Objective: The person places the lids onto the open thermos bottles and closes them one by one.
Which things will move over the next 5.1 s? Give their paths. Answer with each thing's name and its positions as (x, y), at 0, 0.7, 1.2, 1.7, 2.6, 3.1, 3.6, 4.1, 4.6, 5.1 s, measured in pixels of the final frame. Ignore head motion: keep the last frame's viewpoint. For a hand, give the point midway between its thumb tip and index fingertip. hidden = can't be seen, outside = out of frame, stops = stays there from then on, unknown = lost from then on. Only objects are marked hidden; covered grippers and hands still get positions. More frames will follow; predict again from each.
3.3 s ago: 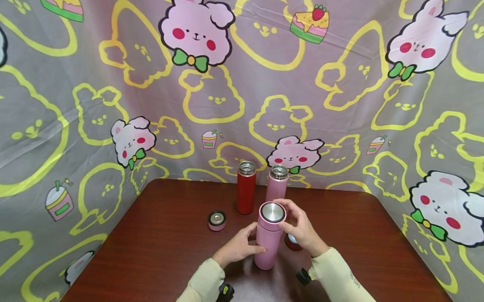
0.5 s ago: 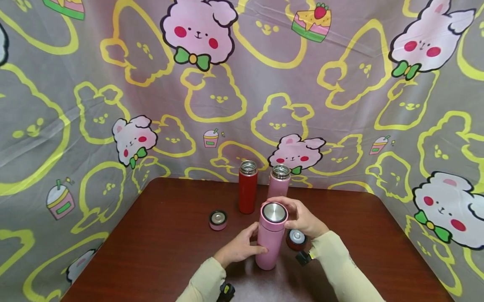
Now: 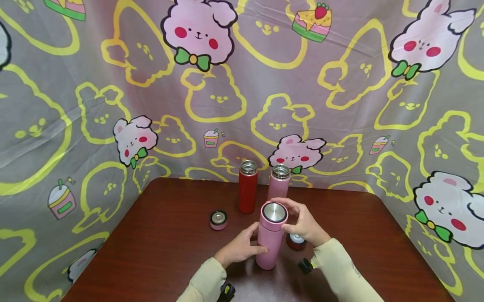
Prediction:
pink thermos bottle: (269, 246) (269, 246) (269, 246) (269, 245) (269, 245) (270, 246) (268, 247) (247, 224) (216, 198) (194, 191)
pink lid with steel top: (274, 215) (274, 215) (274, 215) (274, 215) (273, 214) (274, 216) (274, 215) (249, 188) (212, 162) (188, 159)
left hand: (270, 238) (269, 237) (270, 236) (271, 234) (271, 237) (271, 238) (270, 238) (250, 216) (216, 189) (194, 183)
right hand: (274, 213) (272, 213) (273, 213) (272, 213) (272, 214) (272, 215) (276, 215) (284, 221) (294, 229) (304, 232)

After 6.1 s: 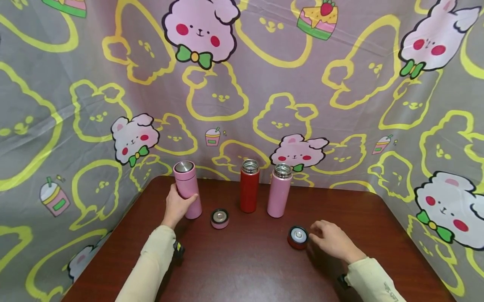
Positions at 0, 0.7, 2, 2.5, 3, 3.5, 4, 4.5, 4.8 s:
pink thermos bottle: (279, 191) (279, 191) (279, 191) (278, 192) (279, 193) (279, 203) (279, 219) (287, 236) (288, 243)
pink lid with steel top: (220, 218) (220, 218) (220, 218) (222, 217) (222, 217) (225, 223) (231, 223) (236, 217) (242, 218)
left hand: (188, 190) (185, 196) (222, 219) (223, 217) (222, 220) (226, 226) (231, 223) (237, 217) (244, 217)
right hand: (310, 235) (311, 234) (283, 183) (278, 178) (278, 180) (275, 191) (274, 208) (280, 227) (282, 233)

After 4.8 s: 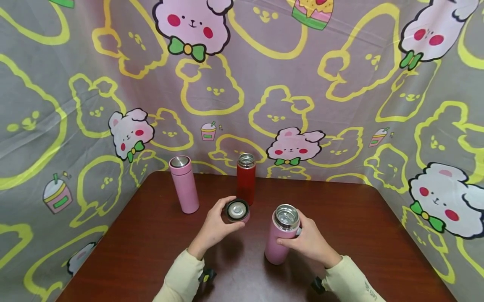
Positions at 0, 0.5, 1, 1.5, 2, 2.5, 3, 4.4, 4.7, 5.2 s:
pink lid with steel top: (237, 211) (238, 206) (239, 204) (242, 202) (251, 204) (251, 201) (256, 199) (281, 206) (285, 207) (285, 207)
left hand: (240, 211) (237, 205) (241, 203) (243, 200) (252, 203) (255, 200) (259, 198) (283, 206) (286, 207) (288, 207)
right hand: (278, 226) (279, 223) (280, 227) (281, 233) (281, 233) (280, 234) (278, 231) (283, 234) stops

